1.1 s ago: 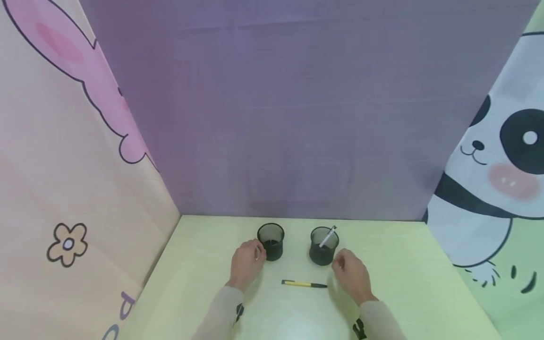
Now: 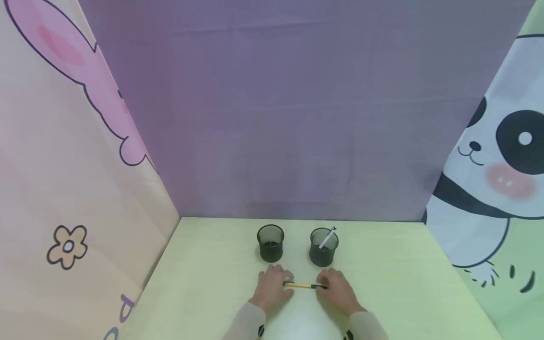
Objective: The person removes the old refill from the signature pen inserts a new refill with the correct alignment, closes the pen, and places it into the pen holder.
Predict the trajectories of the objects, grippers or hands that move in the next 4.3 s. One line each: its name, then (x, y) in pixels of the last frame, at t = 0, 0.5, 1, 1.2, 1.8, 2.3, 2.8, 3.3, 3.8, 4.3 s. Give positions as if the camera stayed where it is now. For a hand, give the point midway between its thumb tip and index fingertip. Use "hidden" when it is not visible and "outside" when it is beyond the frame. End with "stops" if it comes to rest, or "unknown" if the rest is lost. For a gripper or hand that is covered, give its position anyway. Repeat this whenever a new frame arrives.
yellow pen barrel: (297, 284) (296, 284) (294, 281) (293, 277) stops
black pen grip section: (319, 286) (318, 286) (314, 282) (313, 278) (312, 272) stops
left hand: (295, 285) (296, 284) (297, 283) (297, 277) (295, 271) stops
right hand: (319, 286) (318, 287) (315, 281) (313, 278) (318, 272) stops

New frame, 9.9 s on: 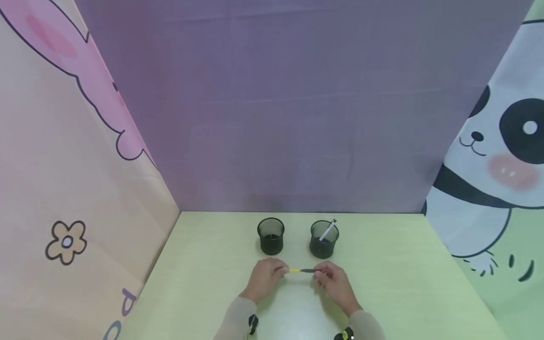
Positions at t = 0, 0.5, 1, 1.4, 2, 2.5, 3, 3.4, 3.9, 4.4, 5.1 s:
yellow pen barrel: (291, 270) (288, 270) (285, 269) (281, 269) (284, 272) (285, 274) (282, 276) (282, 279) stops
left hand: (290, 269) (287, 268) (283, 268) (280, 267) (284, 271) (285, 272) (284, 276) (285, 279) (285, 280) (285, 281) (291, 269)

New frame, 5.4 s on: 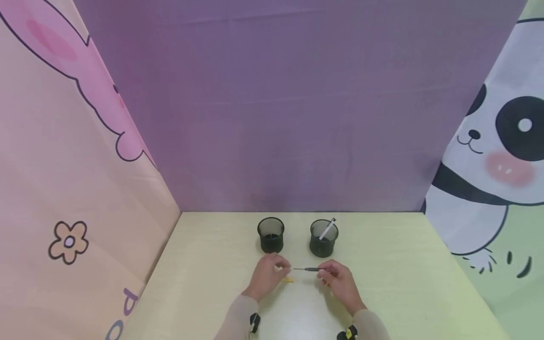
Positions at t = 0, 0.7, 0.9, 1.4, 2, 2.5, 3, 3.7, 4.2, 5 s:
thin pen refill: (303, 269) (300, 268) (298, 267) (292, 266) (291, 268) (290, 269) stops
left hand: (291, 267) (284, 266) (282, 265) (278, 264) (276, 267) (274, 267) (272, 268) (272, 268) (273, 268) (267, 231)

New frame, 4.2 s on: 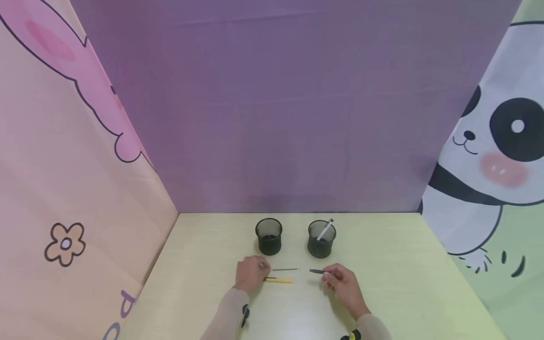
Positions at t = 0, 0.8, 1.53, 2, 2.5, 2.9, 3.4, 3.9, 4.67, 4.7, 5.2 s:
thin pen refill: hidden hidden hidden hidden hidden (269, 232) (262, 221) (267, 230) (274, 243) (274, 243) (276, 250)
left hand: (271, 269) (265, 232) (275, 237) (276, 237) (272, 232) (266, 227) (254, 222) (256, 230) (266, 245) (266, 245) (269, 251)

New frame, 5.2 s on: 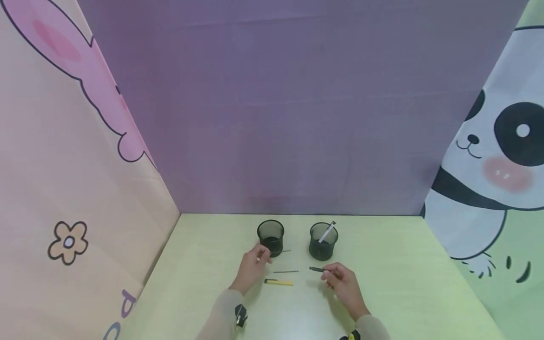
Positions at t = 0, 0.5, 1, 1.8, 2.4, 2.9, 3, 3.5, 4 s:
thin pen refill: (278, 251) (280, 255) (282, 261) (275, 259) hidden hidden hidden (287, 267) (290, 268)
left hand: (271, 253) (273, 255) (277, 259) (276, 259) (283, 259) (287, 264) (288, 265) (291, 267) (294, 268)

